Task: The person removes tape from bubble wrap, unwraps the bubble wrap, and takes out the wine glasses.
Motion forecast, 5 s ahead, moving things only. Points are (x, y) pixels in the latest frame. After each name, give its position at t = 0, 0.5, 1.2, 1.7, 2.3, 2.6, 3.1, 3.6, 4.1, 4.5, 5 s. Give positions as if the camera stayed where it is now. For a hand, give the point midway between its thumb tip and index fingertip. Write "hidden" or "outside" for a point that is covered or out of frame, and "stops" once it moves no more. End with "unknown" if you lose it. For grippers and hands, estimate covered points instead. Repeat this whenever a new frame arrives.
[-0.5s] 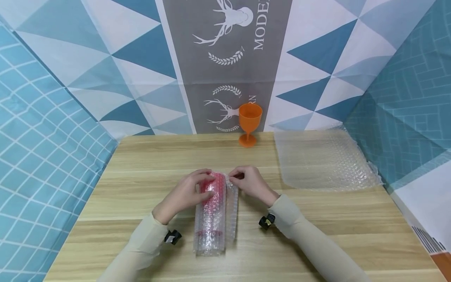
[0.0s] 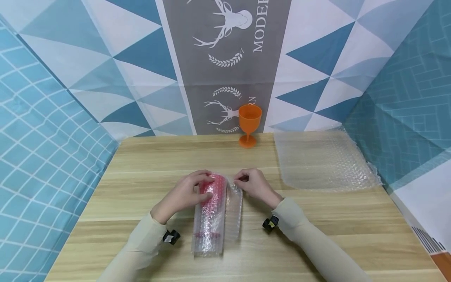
clear bubble wrap sheet: (216, 215) (221, 214) (224, 213) stops
left hand: (208, 189) (205, 189) (210, 189) (218, 188) (218, 189) (217, 189) (215, 189) stops
right hand: (230, 183) (238, 186) (238, 181) (232, 166) (222, 170) (223, 174) (228, 177) (230, 177) (229, 174) (222, 174) (223, 178)

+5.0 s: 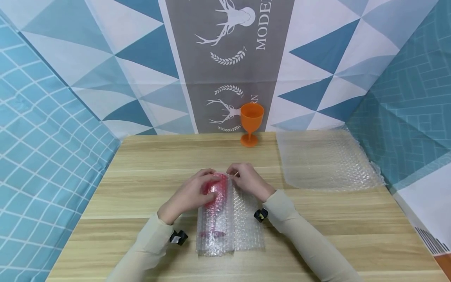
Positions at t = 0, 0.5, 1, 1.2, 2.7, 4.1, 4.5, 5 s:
left hand: (214, 188) (210, 188) (206, 189) (207, 189) (206, 192) (205, 193) (211, 192) (211, 192)
right hand: (225, 177) (228, 179) (229, 180) (229, 181) (224, 180) (231, 171) (224, 165) (217, 172)

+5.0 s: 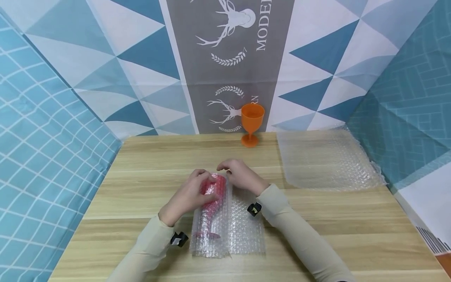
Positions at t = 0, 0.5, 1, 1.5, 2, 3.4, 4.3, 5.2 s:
left hand: (212, 192) (210, 192) (207, 193) (204, 192) (206, 192) (203, 187) (205, 196) (207, 197)
right hand: (218, 172) (219, 174) (221, 175) (223, 172) (224, 171) (231, 185) (236, 187) (219, 173)

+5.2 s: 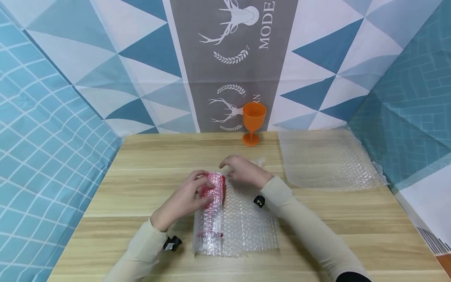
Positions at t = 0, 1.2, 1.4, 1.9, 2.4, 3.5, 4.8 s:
left hand: (209, 196) (208, 197) (208, 197) (210, 198) (208, 196) (206, 181) (216, 170)
right hand: (220, 172) (217, 170) (217, 169) (217, 168) (219, 167) (223, 183) (226, 185)

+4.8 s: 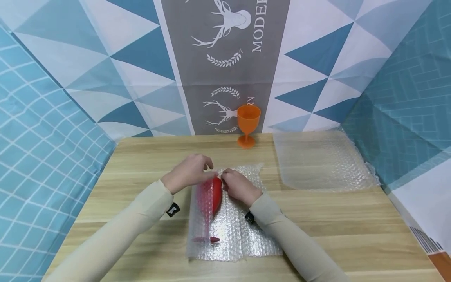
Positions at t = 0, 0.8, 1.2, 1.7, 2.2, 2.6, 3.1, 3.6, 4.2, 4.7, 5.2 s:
clear bubble wrap sheet: (232, 215) (229, 214) (228, 214) (227, 214) (219, 213) (214, 212) stops
left hand: (210, 173) (196, 171) (195, 173) (189, 169) (173, 168) (161, 170) (159, 185) (181, 195) (177, 210) stops
right hand: (221, 188) (221, 188) (222, 188) (220, 187) (220, 187) (219, 185) (219, 185) (219, 185) (219, 185) (220, 193) (218, 212)

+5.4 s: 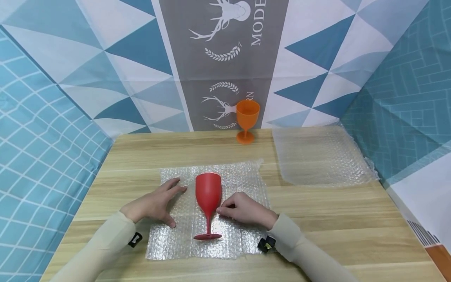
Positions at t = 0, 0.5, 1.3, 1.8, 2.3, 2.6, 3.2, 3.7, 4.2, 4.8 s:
red plastic wine glass: (209, 201) (209, 202) (211, 199) (209, 198) (208, 192) (213, 182) (216, 168) (213, 158) (212, 143) (212, 137)
right hand: (215, 218) (209, 228) (206, 225) (207, 222) (207, 214) (206, 200) (210, 181) (209, 169) (208, 153) (208, 148)

